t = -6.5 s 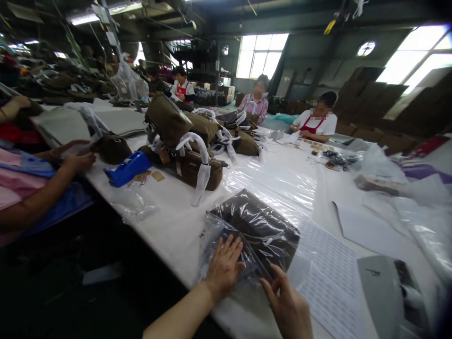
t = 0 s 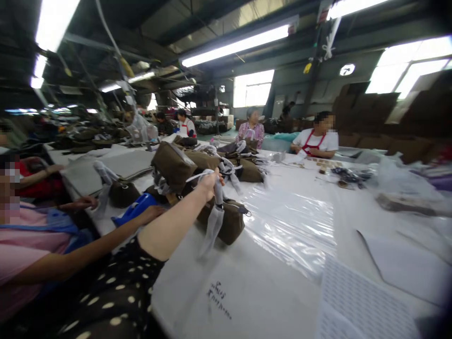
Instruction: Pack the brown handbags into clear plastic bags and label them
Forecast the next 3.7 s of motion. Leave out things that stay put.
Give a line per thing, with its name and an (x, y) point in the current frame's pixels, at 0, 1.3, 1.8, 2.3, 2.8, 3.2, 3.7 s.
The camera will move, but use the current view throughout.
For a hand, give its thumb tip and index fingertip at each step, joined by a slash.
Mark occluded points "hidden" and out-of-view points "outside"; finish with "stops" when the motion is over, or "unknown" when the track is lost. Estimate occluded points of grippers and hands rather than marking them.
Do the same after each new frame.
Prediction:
brown handbag with white-wrapped handles: (222, 217) hidden hidden (281, 284) (318, 277) (288, 325) outside
sheet of barcode labels: (360, 313) (360, 313) outside outside outside stops

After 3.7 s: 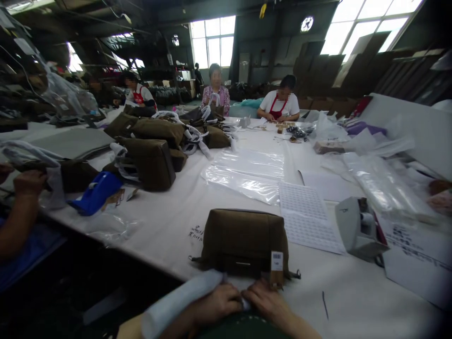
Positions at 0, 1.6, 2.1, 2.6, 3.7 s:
brown handbag with white-wrapped handles: (244, 245) (246, 234) (247, 235) (246, 241) (247, 235)
left hand: (241, 314)/(242, 316) (236, 200)/(237, 203) (231, 204)/(231, 208) (185, 266)/(190, 272) (245, 224)/(243, 207)

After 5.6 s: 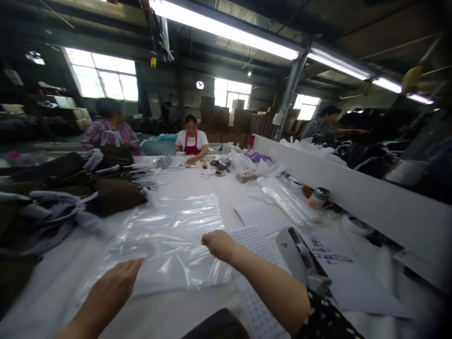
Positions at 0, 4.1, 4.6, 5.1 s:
brown handbag with white-wrapped handles: (215, 329) outside outside outside
clear plastic bag: (173, 250) outside outside outside

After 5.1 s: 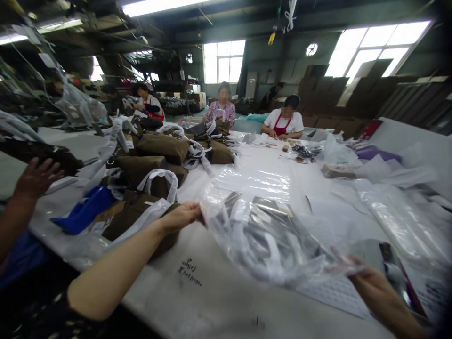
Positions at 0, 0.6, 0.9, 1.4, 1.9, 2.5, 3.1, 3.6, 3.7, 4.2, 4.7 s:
brown handbag with white-wrapped handles: (265, 240) (253, 227) (253, 227) (253, 227) (253, 227) (253, 227) (253, 227) (253, 227) (253, 227) (253, 227) (241, 257)
clear plastic bag: (267, 237) (259, 231) (259, 231) (259, 231) (259, 231) (259, 231) (259, 231) (259, 231) (259, 231) (259, 231) (232, 283)
sheet of barcode labels: (335, 290) (335, 290) (335, 290) (335, 290) (322, 269) (325, 269) (320, 275) (318, 279) (328, 273) (309, 252) (309, 252)
small white label sticker: hidden hidden hidden hidden hidden hidden (362, 274) (362, 277) (379, 281) (268, 235) (212, 224)
left hand: (206, 207)/(206, 218) (207, 275)/(215, 271) (322, 242)/(320, 238) (310, 251)/(302, 243) (342, 269)/(335, 260) (364, 273)/(364, 268) (360, 270)/(357, 272) (356, 263)/(353, 260) (360, 250)/(354, 242) (244, 290)/(250, 285) (218, 256)/(218, 241)

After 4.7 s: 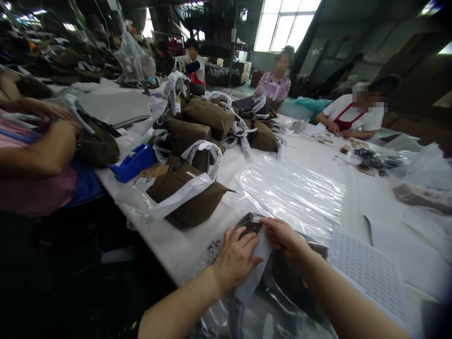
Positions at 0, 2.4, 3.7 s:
brown handbag with white-wrapped handles: (279, 264) (312, 284) (296, 240)
clear plastic bag: (265, 287) (330, 260) (279, 271)
left hand: (262, 258)/(261, 240) (272, 164)/(270, 174) (228, 258)/(229, 261)
right hand: (259, 219)/(262, 224) outside (257, 331)/(256, 321)

